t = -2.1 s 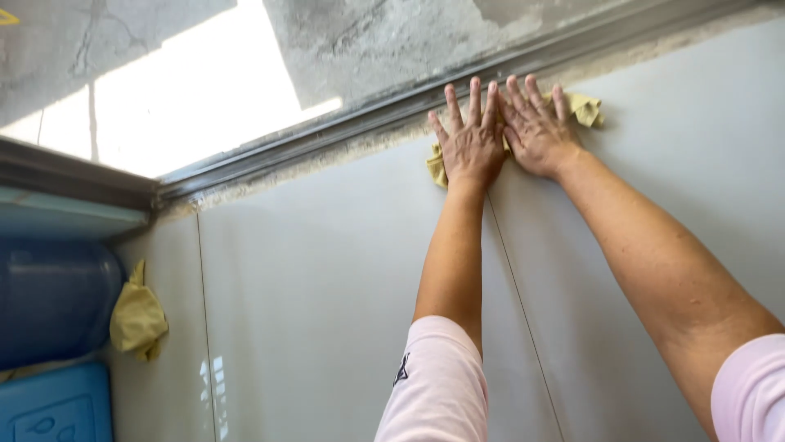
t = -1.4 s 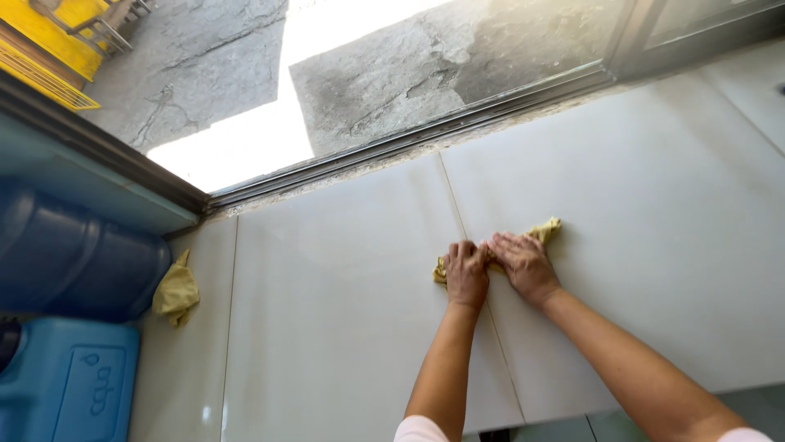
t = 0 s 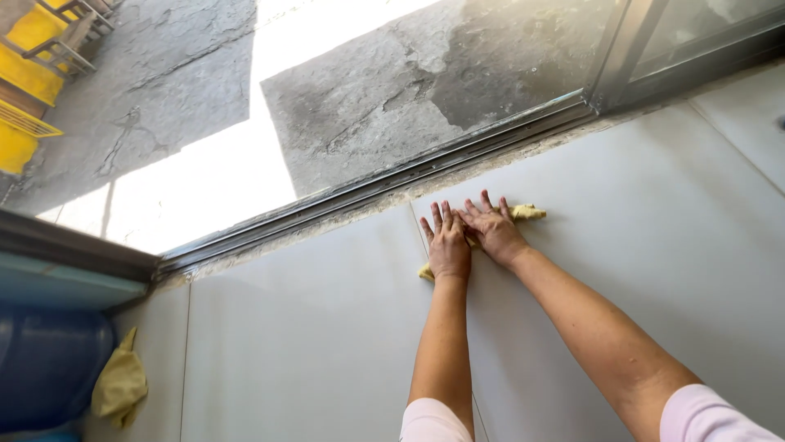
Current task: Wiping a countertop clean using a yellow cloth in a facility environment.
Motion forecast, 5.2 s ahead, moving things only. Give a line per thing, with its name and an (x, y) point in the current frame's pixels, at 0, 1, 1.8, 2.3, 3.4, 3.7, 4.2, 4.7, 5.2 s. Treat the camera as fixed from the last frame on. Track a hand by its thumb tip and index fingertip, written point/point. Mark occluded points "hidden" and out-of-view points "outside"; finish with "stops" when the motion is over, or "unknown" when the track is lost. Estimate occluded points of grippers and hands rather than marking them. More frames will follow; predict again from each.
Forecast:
yellow cloth: (475, 239) (508, 316) (679, 421) (703, 419) (631, 365) (630, 410) (590, 399) (538, 299) (509, 239)
left hand: (461, 232)/(453, 210) (494, 321)/(494, 296) (631, 388)/(639, 374) (685, 420)/(710, 380) (572, 382)/(552, 349) (525, 370)/(468, 345) (580, 396)/(566, 357) (527, 277)/(512, 249) (504, 220)/(491, 194)
right hand: (466, 229)/(457, 211) (516, 317)/(501, 300) (754, 412)/(731, 391) (715, 401)/(731, 378) (713, 338)/(698, 325) (688, 355)/(704, 309) (608, 404)/(581, 374) (546, 292)/(530, 265) (515, 232)/(510, 205)

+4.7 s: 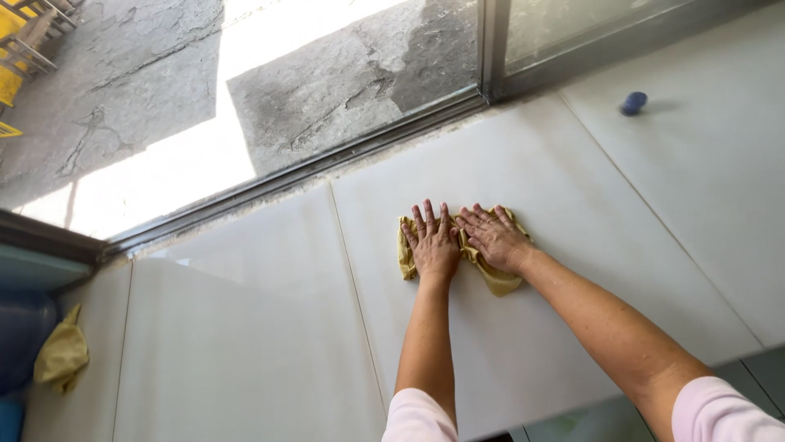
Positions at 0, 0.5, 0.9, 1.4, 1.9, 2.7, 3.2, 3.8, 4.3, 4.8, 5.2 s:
yellow cloth: (464, 247) (445, 200) (446, 231) (499, 330) (542, 355) (489, 307) (454, 243) (449, 204) (469, 269) (528, 339) (586, 391)
left hand: (454, 227)/(442, 204) (440, 184)/(430, 161) (449, 241)/(437, 214) (496, 352)/(486, 321) (485, 358)/(491, 343) (478, 315)/(458, 291) (452, 248)/(438, 226) (442, 216)/(435, 199) (483, 307)/(473, 288) (569, 398)/(556, 398) (620, 411)/(595, 397)
right hand: (470, 241)/(459, 219) (449, 194)/(447, 172) (456, 244)/(449, 225) (516, 349)/(502, 331) (583, 345)/(565, 322) (519, 323)/(511, 292) (478, 250)/(466, 229) (465, 225)/(463, 200) (536, 293)/(520, 285) (585, 364)/(569, 340) (600, 392)/(591, 377)

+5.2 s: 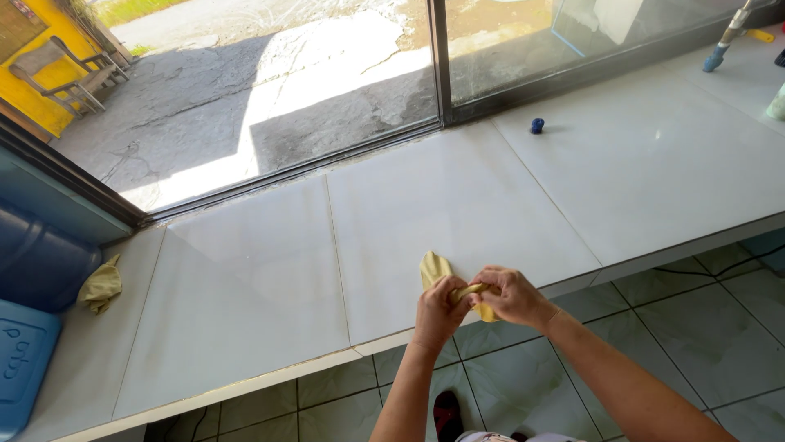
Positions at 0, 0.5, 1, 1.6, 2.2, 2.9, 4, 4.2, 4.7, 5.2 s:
yellow cloth: (464, 290) (505, 257) (438, 273) (443, 248) (463, 209) (472, 206) (516, 218) (517, 212) (552, 255) (549, 276)
left hand: (480, 294)/(465, 287) (444, 279)/(449, 269) (373, 260)/(358, 228) (440, 249)/(424, 228) (461, 206)/(450, 188) (465, 219)/(458, 200) (524, 216)/(517, 199) (525, 210)/(515, 194) (552, 276)/(545, 254) (556, 281)/(555, 261)
right hand: (476, 295)/(473, 288) (527, 228)/(526, 235) (477, 219)/(487, 184) (445, 250)/(450, 228) (463, 207)/(467, 196) (467, 225)/(473, 215) (528, 224)/(525, 215) (527, 221)/(526, 211) (554, 288)/(557, 276) (557, 293)/(563, 282)

